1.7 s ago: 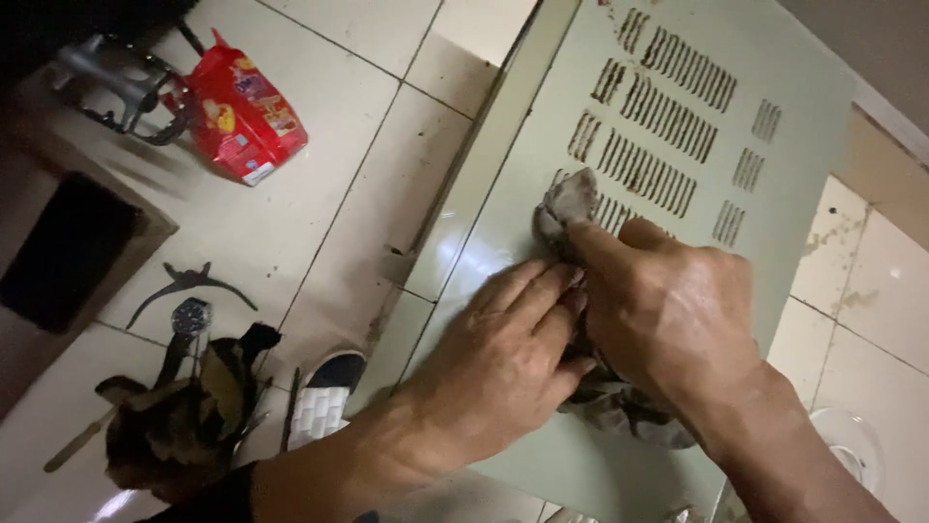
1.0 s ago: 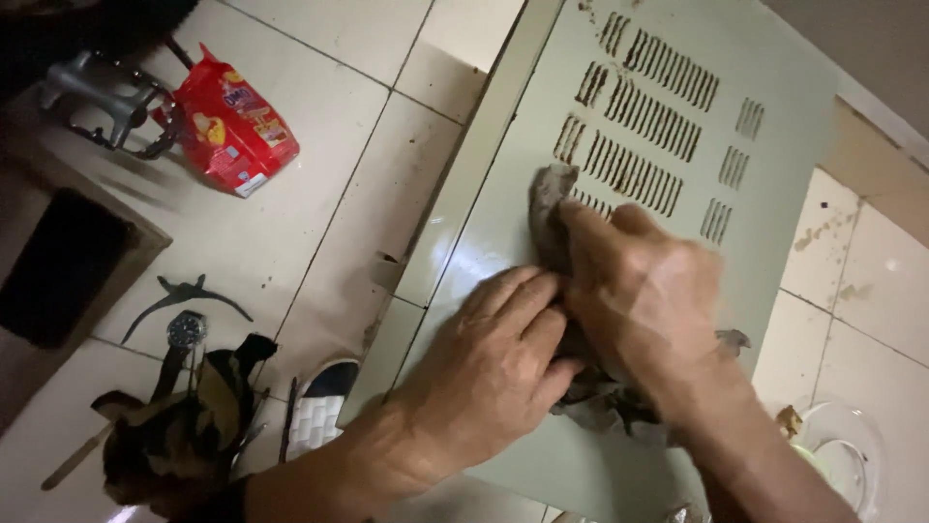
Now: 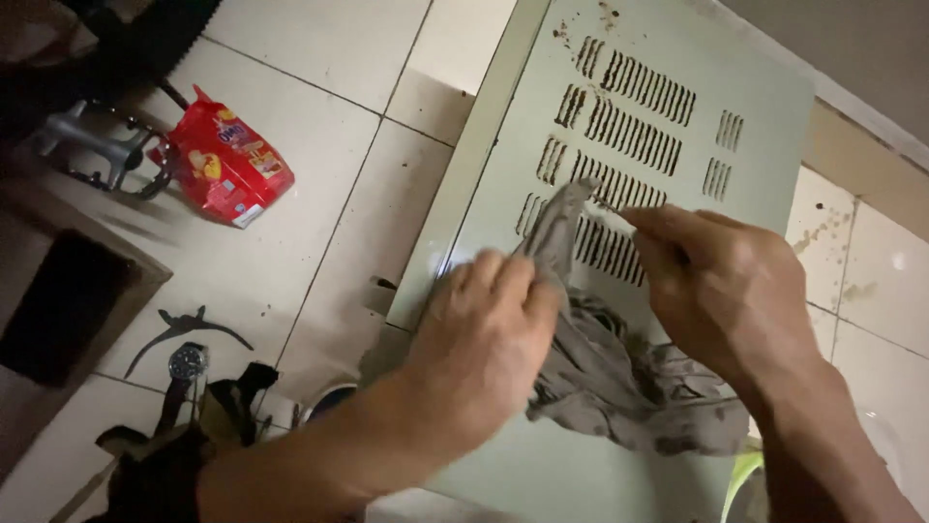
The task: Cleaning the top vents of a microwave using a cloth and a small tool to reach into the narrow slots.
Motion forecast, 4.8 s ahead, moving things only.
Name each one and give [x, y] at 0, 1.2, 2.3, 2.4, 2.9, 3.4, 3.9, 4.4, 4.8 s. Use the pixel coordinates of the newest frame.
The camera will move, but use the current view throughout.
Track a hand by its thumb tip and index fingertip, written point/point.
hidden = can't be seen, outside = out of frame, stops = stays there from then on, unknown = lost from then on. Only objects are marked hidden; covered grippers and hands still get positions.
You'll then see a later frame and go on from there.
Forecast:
grey cleaning cloth: [602, 356] [603, 334] [595, 325] [590, 325] [583, 320] [575, 311] [568, 314] [574, 315] [586, 308]
blue-handled screwdriver: [613, 211] hidden [599, 169] [582, 179] [592, 169] [584, 159] [576, 201] [602, 241] [615, 114]
left hand: [539, 292]/[539, 280] [558, 390]/[550, 283] [554, 381]/[548, 287] [555, 382]/[551, 287] [554, 380]/[548, 285] stops
right hand: [640, 230]/[620, 217] [615, 187]/[610, 192] [625, 183]/[601, 182] [598, 189]/[578, 182] [616, 187]/[587, 165] [620, 188]/[587, 157] [598, 238]/[576, 209] [560, 229]/[572, 182] [574, 134]/[583, 132]

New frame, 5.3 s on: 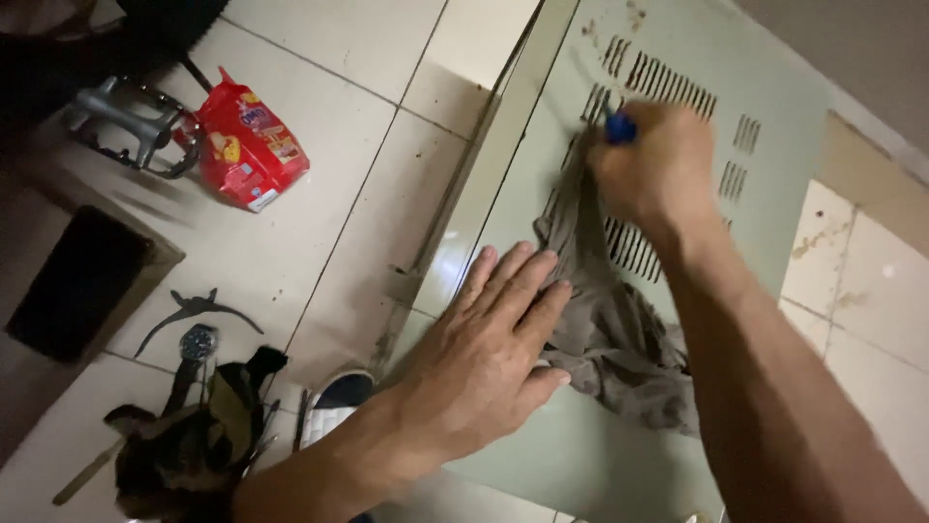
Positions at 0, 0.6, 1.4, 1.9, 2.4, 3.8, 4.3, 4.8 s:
grey cleaning cloth: [607, 312] [605, 309] [602, 309] [600, 297] [608, 285] [618, 294] [615, 281] [630, 266]
blue-handled screwdriver: [617, 125] [616, 128] [618, 149] [603, 153] [610, 101] [617, 126] [614, 142] [634, 92]
right hand: [608, 153]/[593, 146] [601, 164]/[588, 151] [614, 155]/[596, 163] [610, 162]/[608, 174] [630, 119]/[612, 131] [611, 137]/[598, 135] [603, 144]/[597, 159] [636, 108]/[638, 122]

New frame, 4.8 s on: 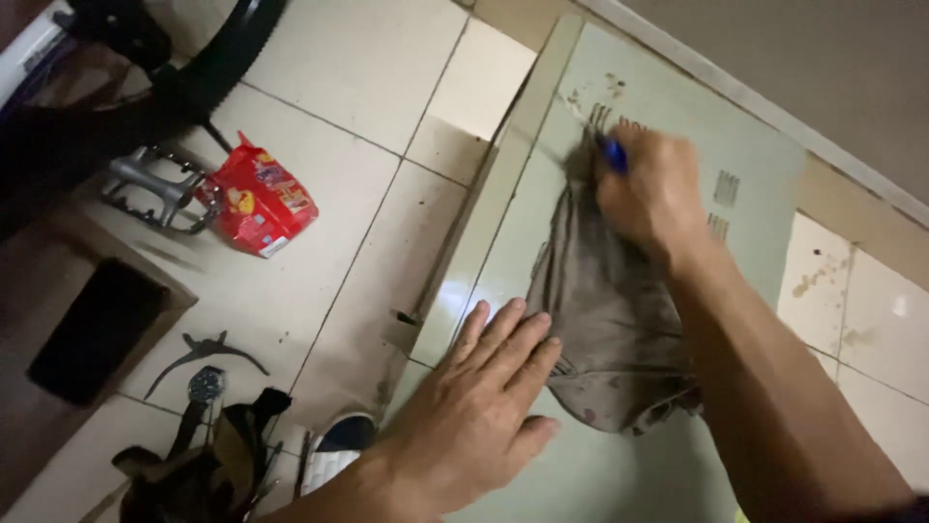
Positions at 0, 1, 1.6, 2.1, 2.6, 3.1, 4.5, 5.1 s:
grey cleaning cloth: [613, 312] [595, 327] [601, 327] [606, 328] [599, 347] [603, 333] stops
blue-handled screwdriver: [611, 151] [608, 195] [612, 177] [617, 161] [635, 255] [625, 208] hidden hidden
right hand: [614, 164]/[616, 177] [591, 190]/[607, 216] [603, 186]/[594, 200] [618, 182]/[615, 189] [615, 266]/[601, 255] [589, 204]/[612, 214] [645, 212]/[621, 228] [637, 207]/[610, 251]

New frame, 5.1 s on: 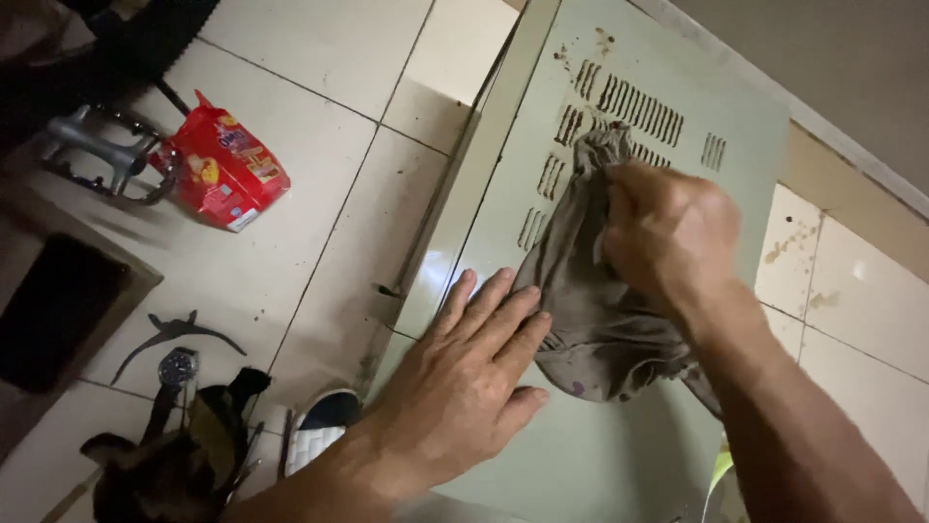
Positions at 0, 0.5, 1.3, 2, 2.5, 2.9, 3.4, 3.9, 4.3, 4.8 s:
grey cleaning cloth: [595, 298] [584, 282] [651, 295] [692, 253] [746, 265] [740, 295] [738, 247] [686, 412] [660, 397] [637, 405]
blue-handled screwdriver: hidden hidden [712, 382] [729, 396] [775, 412] [779, 419] [780, 414] [750, 382] [668, 359] [699, 339]
left hand: [548, 393]/[548, 316] [547, 407]/[549, 331] [640, 289]/[633, 283] [663, 328]/[662, 306] [718, 296]/[723, 264] [712, 325]/[721, 283] [688, 230]/[696, 189] outside [634, 449]/[642, 400] [668, 375]/[663, 300]
right hand: [631, 170]/[603, 216] [628, 288]/[613, 272] [669, 375]/[709, 336] [706, 369]/[731, 345] [765, 375]/[760, 361] [769, 380]/[772, 365] [773, 379]/[763, 366] [753, 399]/[745, 365] [680, 396]/[672, 364] [700, 362]/[693, 339]

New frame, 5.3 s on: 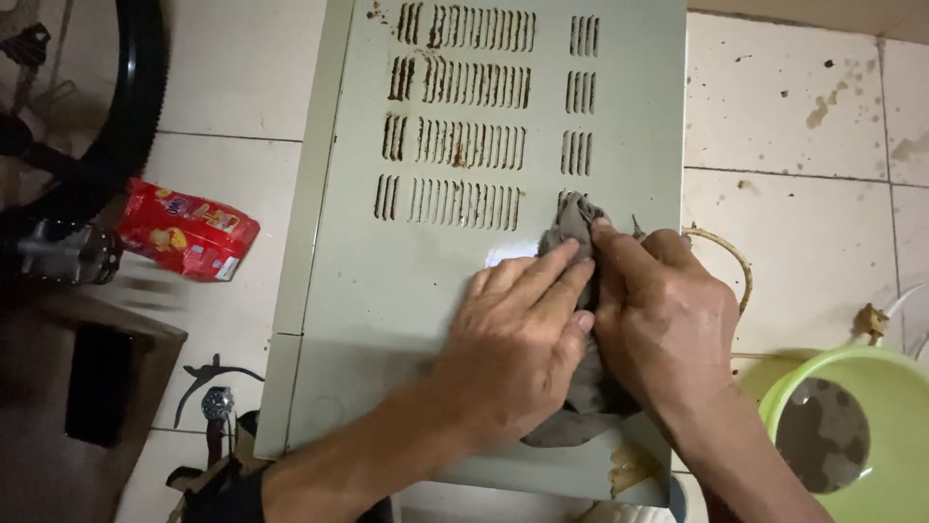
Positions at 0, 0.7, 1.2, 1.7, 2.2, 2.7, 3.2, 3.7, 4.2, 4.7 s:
grey cleaning cloth: [584, 312] [590, 244] [586, 232] [582, 226] [575, 222] [617, 282] [634, 320] [652, 119] [660, 93] [794, 312]
blue-handled screwdriver: hidden hidden hidden [652, 259] [666, 252] [678, 246] [805, 266] outside [858, 84] outside
pale green microwave: [486, 218] [486, 218] [486, 218] [486, 218] [486, 218] [486, 218] [486, 218] [463, 228] [474, 237] [517, 285]
left hand: [584, 320]/[587, 261] [587, 356]/[605, 261] [597, 358]/[612, 262] [610, 363]/[617, 252] [620, 339]/[625, 277] [614, 396]/[614, 290] [485, 487]/[448, 385] [354, 462]/[247, 400] unknown
right hand: [609, 248]/[599, 227] [625, 265]/[609, 233] [636, 264]/[614, 233] [641, 254]/[615, 221] [641, 258]/[610, 231] [692, 267]/[686, 242] [753, 257]/[756, 257] outside outside [879, 187]/[902, 193]

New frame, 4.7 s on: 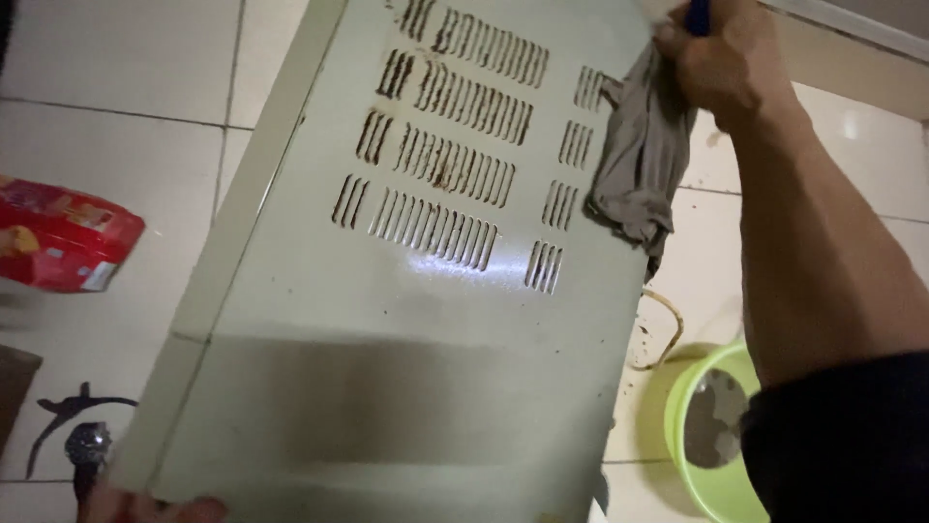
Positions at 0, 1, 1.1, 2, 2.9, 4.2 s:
grey cleaning cloth: [642, 160] [672, 177] [601, 245] [618, 255] [580, 297] [609, 200]
blue-handled screwdriver: [700, 15] [603, 236] [608, 194] [646, 206] [588, 286] [614, 71]
pale green microwave: [414, 261] [436, 269] [437, 266] [445, 269] [438, 264] [435, 264]
right hand: [652, 23]/[669, 21] [574, 228]/[571, 207] [585, 202]/[572, 192] [611, 199]/[596, 207] [571, 260]/[558, 261] [591, 85]/[607, 107]

